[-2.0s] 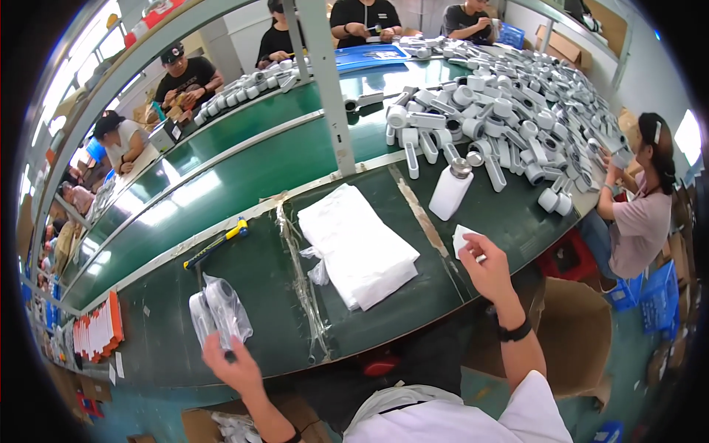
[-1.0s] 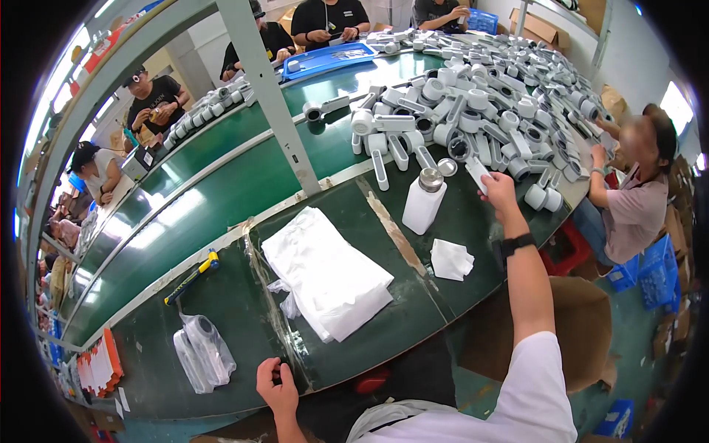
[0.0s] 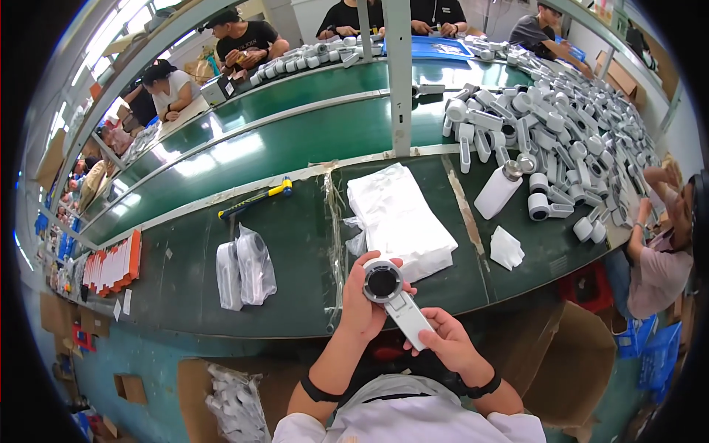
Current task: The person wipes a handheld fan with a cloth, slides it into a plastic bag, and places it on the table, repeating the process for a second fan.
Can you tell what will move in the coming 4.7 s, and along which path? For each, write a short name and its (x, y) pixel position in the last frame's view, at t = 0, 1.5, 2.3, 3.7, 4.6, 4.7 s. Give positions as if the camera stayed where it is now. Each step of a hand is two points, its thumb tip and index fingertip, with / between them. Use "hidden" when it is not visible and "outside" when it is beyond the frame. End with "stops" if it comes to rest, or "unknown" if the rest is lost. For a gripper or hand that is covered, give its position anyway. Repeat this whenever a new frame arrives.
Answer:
white handheld fan: (398, 301) (387, 300) (473, 288) (457, 302) (436, 278) (445, 272)
clear plastic bag: hidden hidden hidden (411, 245) (412, 266) (417, 271)
left hand: (355, 264)/(379, 253) (386, 322)/(387, 274) (415, 288)/(415, 274) (411, 254)/(410, 247) (410, 276)/(417, 266) (409, 275)/(415, 265)
right hand: (421, 332)/(414, 315) (406, 339)/(420, 307) (453, 319)/(459, 300) (449, 323)/(449, 303) (422, 298)/(414, 283) (425, 291)/(422, 286)

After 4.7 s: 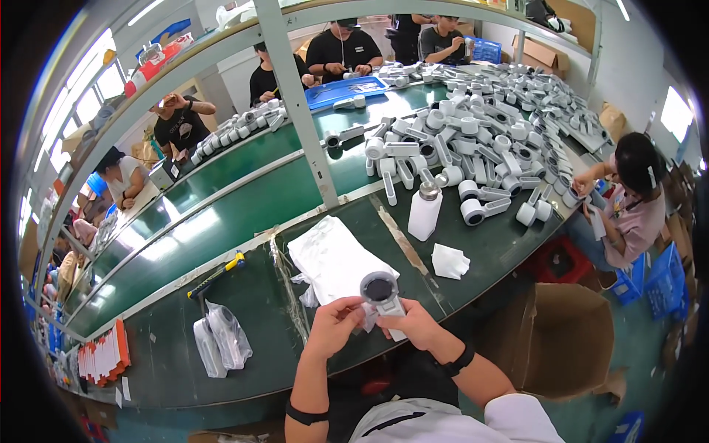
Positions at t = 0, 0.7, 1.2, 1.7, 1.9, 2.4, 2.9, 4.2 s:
white handheld fan: (384, 302) (406, 326) (381, 325) (373, 309) (374, 303) (342, 321) (243, 358) (190, 344)
clear plastic bag: (366, 308) (366, 302) (360, 305) (365, 305) (366, 304) (337, 323) (244, 360) (188, 342)
left hand: (360, 313)/(363, 303) (355, 301)/(357, 297) (352, 312)/(356, 306) (389, 336)/(389, 325) (394, 345)/(396, 336) (356, 329)/(357, 320) (266, 363)/(261, 350) (214, 352)/(200, 350)
right hand: (377, 323)/(375, 319) (422, 335)/(417, 298) (396, 333)/(386, 311) (387, 324)/(395, 294) (385, 320)/(396, 286) (371, 326)/(363, 314) (357, 362)/(356, 360) (443, 298)/(440, 295)

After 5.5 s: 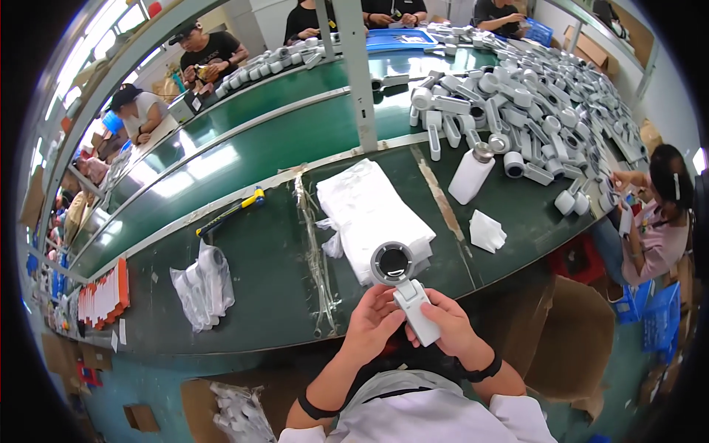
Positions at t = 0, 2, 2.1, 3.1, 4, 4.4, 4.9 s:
white handheld fan: (405, 290) (358, 285) (356, 286) (379, 298) (446, 263) (443, 270) (451, 270)
white wiping cloth: (486, 231) (377, 341) (381, 327) (421, 244) (452, 225) stops
left hand: (400, 313)/(393, 282) (332, 279)/(371, 274) (329, 279)/(370, 272) (369, 310)/(369, 296) (390, 274)/(386, 254) (397, 275)/(392, 265) (391, 262)/(390, 255)
right hand: (425, 303)/(408, 295) (394, 337)/(382, 333) (403, 330)/(391, 326) (431, 242)/(434, 234) (450, 288)/(450, 257) (449, 293)/(451, 263) (443, 294)/(453, 267)

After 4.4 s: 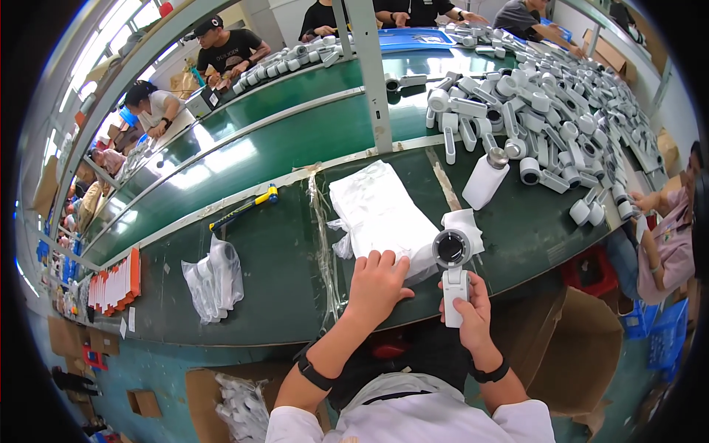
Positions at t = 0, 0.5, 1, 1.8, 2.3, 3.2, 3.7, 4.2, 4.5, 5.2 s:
white handheld fan: (453, 276) (461, 277) (441, 247) (430, 308) (419, 281) (412, 265) (383, 272) (316, 268) (319, 271) (191, 294)
clear plastic bag: hidden (411, 256) (405, 256) (414, 264) (405, 268) (408, 262) (376, 275) (316, 266) (313, 271) (190, 293)
left hand: (406, 280)/(400, 269) (400, 266)/(399, 259) (391, 265)/(394, 260) (402, 260)/(406, 253) (396, 270)/(401, 261) (395, 296)/(392, 286) (358, 273)/(372, 264) (308, 267)/(338, 256) (309, 277)/(332, 266) (197, 306)/(187, 302)
right hand: (456, 300)/(460, 270) (450, 301)/(462, 274) (413, 264)/(426, 251) (445, 315)/(451, 260) (424, 296)/(430, 265) (420, 267)/(412, 258) (407, 269)/(394, 263) (409, 275)/(407, 266) (373, 292)/(376, 282) (403, 292)/(404, 292)

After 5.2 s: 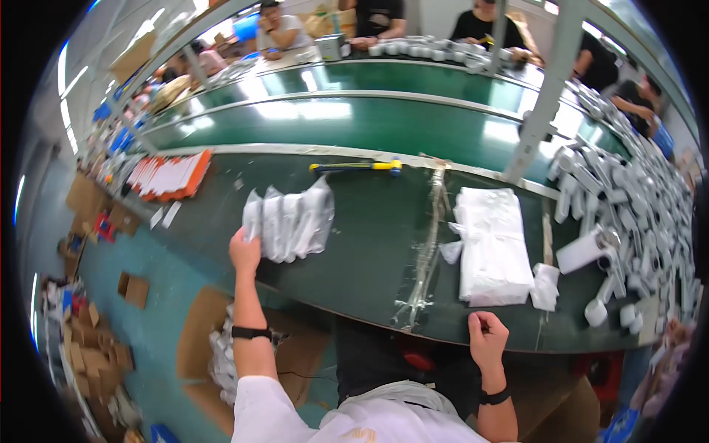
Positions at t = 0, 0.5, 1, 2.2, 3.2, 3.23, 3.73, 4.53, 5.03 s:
white handheld fan: (598, 305) (598, 305) (594, 302) (462, 300) (453, 290) (456, 292) (473, 319) (479, 311) (477, 311)
white wiping cloth: (544, 287) (544, 287) (544, 287) (538, 284) (493, 341) (506, 334) (508, 306) (485, 318) (478, 320)
left hand: (253, 237)/(242, 229) (310, 249)/(298, 230) (462, 314)/(472, 299) (449, 288)/(487, 289) (445, 281)/(470, 283) (448, 284)/(469, 285) (481, 343)/(478, 313) (466, 297)/(475, 293) (446, 296)/(473, 296)
right hand: (472, 315)/(472, 316) (492, 327)/(492, 324) (606, 304)/(602, 282) (540, 291)/(546, 285) (496, 349)/(500, 344) (509, 344)/(513, 338) (511, 316)/(520, 305) (487, 329)/(490, 320) (481, 328)/(484, 321)

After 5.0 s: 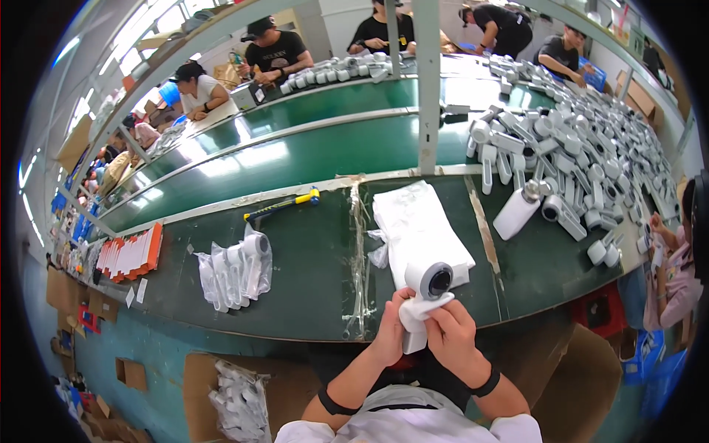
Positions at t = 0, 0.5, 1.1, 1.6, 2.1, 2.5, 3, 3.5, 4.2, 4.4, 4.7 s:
white handheld fan: (421, 301) (402, 293) (457, 300) (500, 303) (491, 301) (486, 302) (444, 306) (448, 284) (438, 281) (440, 287) (440, 299)
white wiping cloth: (422, 310) (511, 258) stops
left hand: (382, 296)/(415, 289) (378, 289)/(400, 282) (448, 324)/(442, 287) (428, 293)/(426, 283) (430, 282)/(428, 278) (436, 267)/(435, 265) (431, 258)/(431, 255) (423, 255)/(425, 254) (408, 252)/(412, 253) (403, 246)/(408, 248) (418, 256)/(421, 257)
right hand: (429, 317)/(427, 309) (519, 261)/(520, 254) (452, 335)/(451, 309) (492, 325)/(489, 306) (484, 326)/(480, 305) (479, 329)/(477, 306) (454, 320)/(456, 293) (456, 299)/(458, 268) (449, 295)/(447, 262) (453, 301)/(450, 266) (456, 305)/(456, 265)

